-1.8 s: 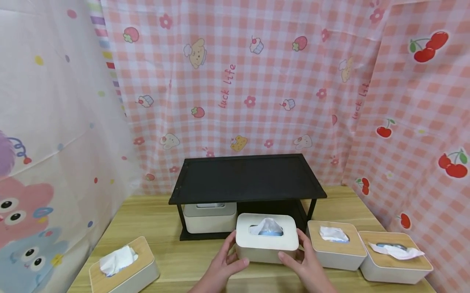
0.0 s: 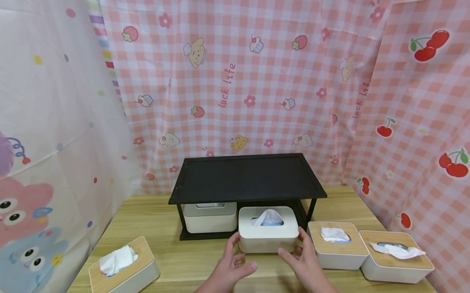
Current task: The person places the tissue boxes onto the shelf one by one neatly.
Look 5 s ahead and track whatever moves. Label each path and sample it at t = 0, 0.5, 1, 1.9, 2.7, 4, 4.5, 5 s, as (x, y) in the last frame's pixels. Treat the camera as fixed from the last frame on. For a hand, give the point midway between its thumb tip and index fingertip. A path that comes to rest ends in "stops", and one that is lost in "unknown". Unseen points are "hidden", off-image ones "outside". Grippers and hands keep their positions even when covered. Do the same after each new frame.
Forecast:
white tissue box with white lid: (268, 229) (268, 225) (268, 223) (267, 221) (267, 219) (265, 216) stops
left hand: (246, 240) (246, 235) (246, 233) (247, 232) (247, 229) (252, 226) stops
right hand: (286, 232) (286, 227) (286, 226) (285, 224) (284, 224) (283, 220) stops

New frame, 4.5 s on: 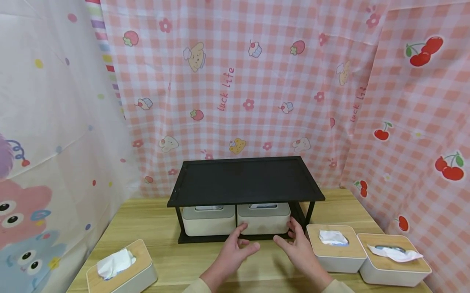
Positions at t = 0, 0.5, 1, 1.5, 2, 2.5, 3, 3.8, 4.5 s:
left hand: (251, 228) (251, 228) (252, 231) (249, 236) (240, 244) (234, 247) (255, 252) (291, 259) (308, 261)
right hand: (280, 222) (280, 222) (280, 224) (279, 226) (279, 230) (284, 232) (320, 232) (343, 234) (343, 234)

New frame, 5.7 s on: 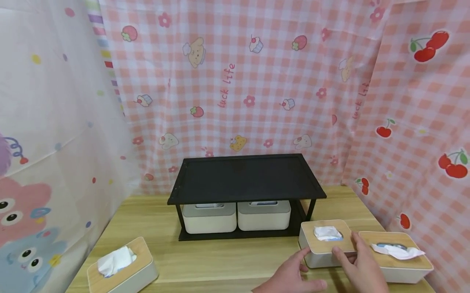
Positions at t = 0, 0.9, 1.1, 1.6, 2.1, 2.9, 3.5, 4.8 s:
small tissue box with wooden lid: (328, 243) (279, 251) (263, 252) (244, 253) stops
left hand: (316, 256) (262, 262) (245, 262) (223, 261) (224, 258) stops
right hand: (337, 234) (298, 242) (283, 245) (265, 246) (262, 248) stops

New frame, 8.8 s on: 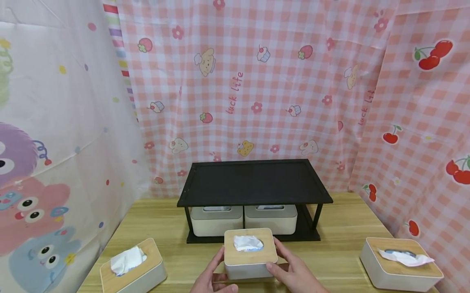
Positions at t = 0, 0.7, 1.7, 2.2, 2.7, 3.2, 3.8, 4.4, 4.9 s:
small tissue box with wooden lid: (250, 252) (247, 249) (234, 235) (228, 218) (224, 201) (218, 193) (213, 189) (210, 183) (207, 180)
left hand: (230, 256) (225, 254) (212, 243) (206, 228) (204, 205) (199, 192) (197, 191) (182, 181) (180, 178)
right hand: (266, 244) (263, 240) (253, 227) (248, 211) (243, 192) (237, 185) (234, 184) (230, 184) (227, 185)

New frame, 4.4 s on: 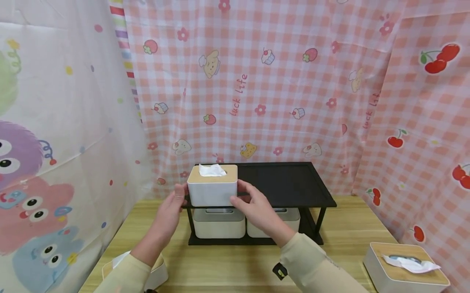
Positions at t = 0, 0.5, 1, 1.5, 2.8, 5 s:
left hand: (185, 182) (183, 180) (184, 180) (185, 185) (226, 235) (277, 266)
right hand: (233, 186) (230, 186) (228, 189) (229, 190) (297, 221) unknown

